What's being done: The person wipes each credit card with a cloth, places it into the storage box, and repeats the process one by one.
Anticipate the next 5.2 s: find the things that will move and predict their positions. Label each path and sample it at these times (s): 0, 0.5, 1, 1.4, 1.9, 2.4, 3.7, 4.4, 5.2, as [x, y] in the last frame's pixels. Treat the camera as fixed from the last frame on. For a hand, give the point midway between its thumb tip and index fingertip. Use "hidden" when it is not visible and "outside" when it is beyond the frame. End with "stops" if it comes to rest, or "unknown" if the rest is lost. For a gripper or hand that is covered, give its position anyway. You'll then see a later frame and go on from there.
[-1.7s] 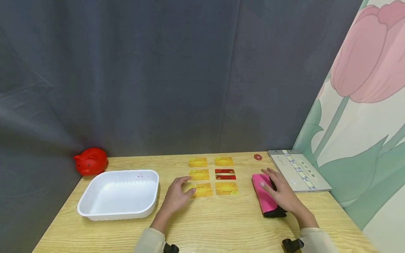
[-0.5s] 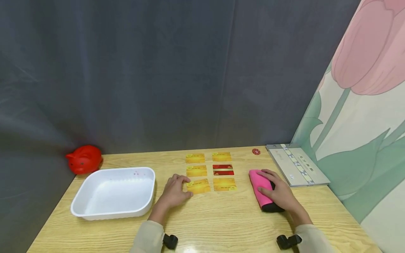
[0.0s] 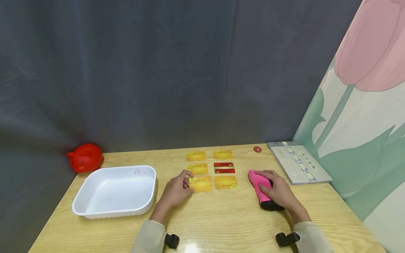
pink and black cloth: [263, 190] [261, 188] [261, 183] [252, 176] [228, 178] [223, 179] [230, 174] [232, 168] [231, 168]
yellow credit card: [201, 183] [201, 185] [202, 180] [203, 171] [204, 166] [204, 167] [205, 164] [199, 161] [198, 162]
left hand: [198, 184] [197, 181] [198, 179] [199, 171] [201, 167] [202, 166] [202, 165] [195, 163] [191, 159]
right hand: [262, 179] [261, 176] [261, 171] [252, 164] [229, 167] [223, 171] [229, 165] [233, 158] [231, 158]

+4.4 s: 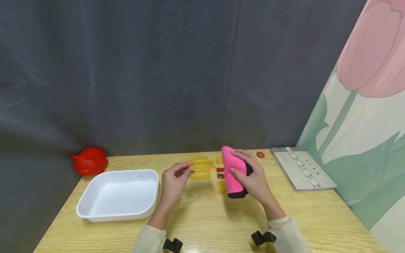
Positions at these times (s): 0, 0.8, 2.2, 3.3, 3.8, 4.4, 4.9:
pink and black cloth: [235, 172] [233, 173] [220, 180] [225, 178] [240, 168] stops
yellow credit card: [202, 165] [201, 166] [202, 167] [205, 169] [194, 160] [144, 169] [138, 184]
left hand: [197, 167] [193, 163] [201, 166] [203, 168] [187, 160] [137, 166] [133, 179]
right hand: [236, 162] [234, 163] [219, 173] [224, 169] [242, 159] stops

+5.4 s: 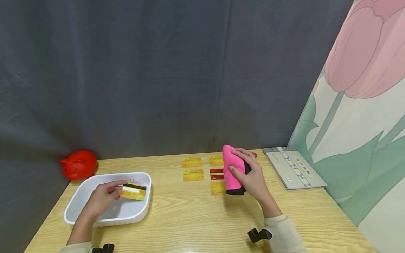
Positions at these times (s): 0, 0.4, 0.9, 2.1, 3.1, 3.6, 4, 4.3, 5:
pink and black cloth: [234, 170] [233, 171] [234, 171] [241, 167] [249, 168] [251, 169] [250, 169] [250, 170] [248, 172]
left hand: [128, 187] [128, 186] [123, 186] [166, 175] [217, 183] [218, 185] [218, 186] [220, 189] [219, 191]
right hand: [235, 160] [234, 161] [235, 161] [243, 158] [251, 156] [253, 157] [253, 157] [252, 158] [250, 160]

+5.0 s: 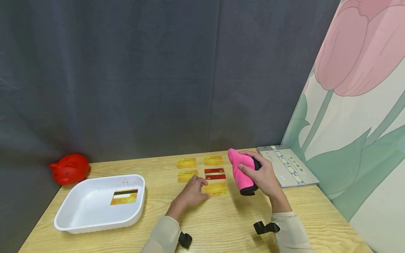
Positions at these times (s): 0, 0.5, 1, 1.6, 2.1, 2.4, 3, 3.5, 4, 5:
pink and black cloth: [242, 171] [243, 171] [240, 171] [225, 176] [219, 177] [218, 177] [215, 179] [209, 184] [218, 179] [227, 172]
yellow credit card: [216, 190] [217, 189] [209, 173] [198, 167] stops
left hand: [214, 191] [213, 189] [205, 173] [195, 169] [197, 168] [197, 168] [200, 169] [199, 168] [198, 168] [192, 169]
right hand: [244, 159] [244, 159] [241, 159] [226, 164] [219, 167] [218, 168] [215, 170] [209, 175] [217, 169] [228, 162]

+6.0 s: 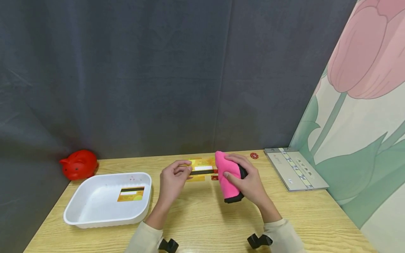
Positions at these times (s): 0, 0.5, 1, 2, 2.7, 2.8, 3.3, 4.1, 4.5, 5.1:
pink and black cloth: [229, 177] [226, 178] [219, 182] [209, 192] [220, 185] [222, 183] [232, 176] stops
yellow credit card: [202, 168] [204, 168] [200, 168] [192, 174] [198, 175] [197, 173] [181, 170] [128, 174] [128, 184] [130, 189]
left hand: [196, 166] [200, 167] [201, 167] [197, 174] [194, 173] [192, 172] [175, 169] [120, 174] [121, 181] [125, 184]
right hand: [230, 166] [226, 168] [218, 173] [207, 182] [219, 175] [222, 173] [232, 166] stops

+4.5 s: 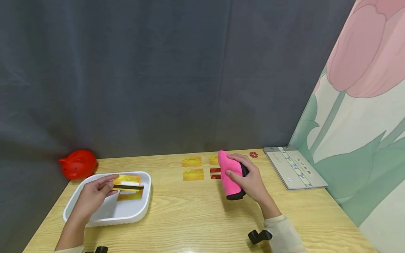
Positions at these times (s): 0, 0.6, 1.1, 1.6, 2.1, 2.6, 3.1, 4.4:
yellow credit card: [127, 183] [130, 188] [132, 188] [129, 186] [127, 187] [132, 197] stops
left hand: [120, 180] [124, 183] [127, 184] [124, 183] [121, 183] [120, 183] [159, 173] [193, 172]

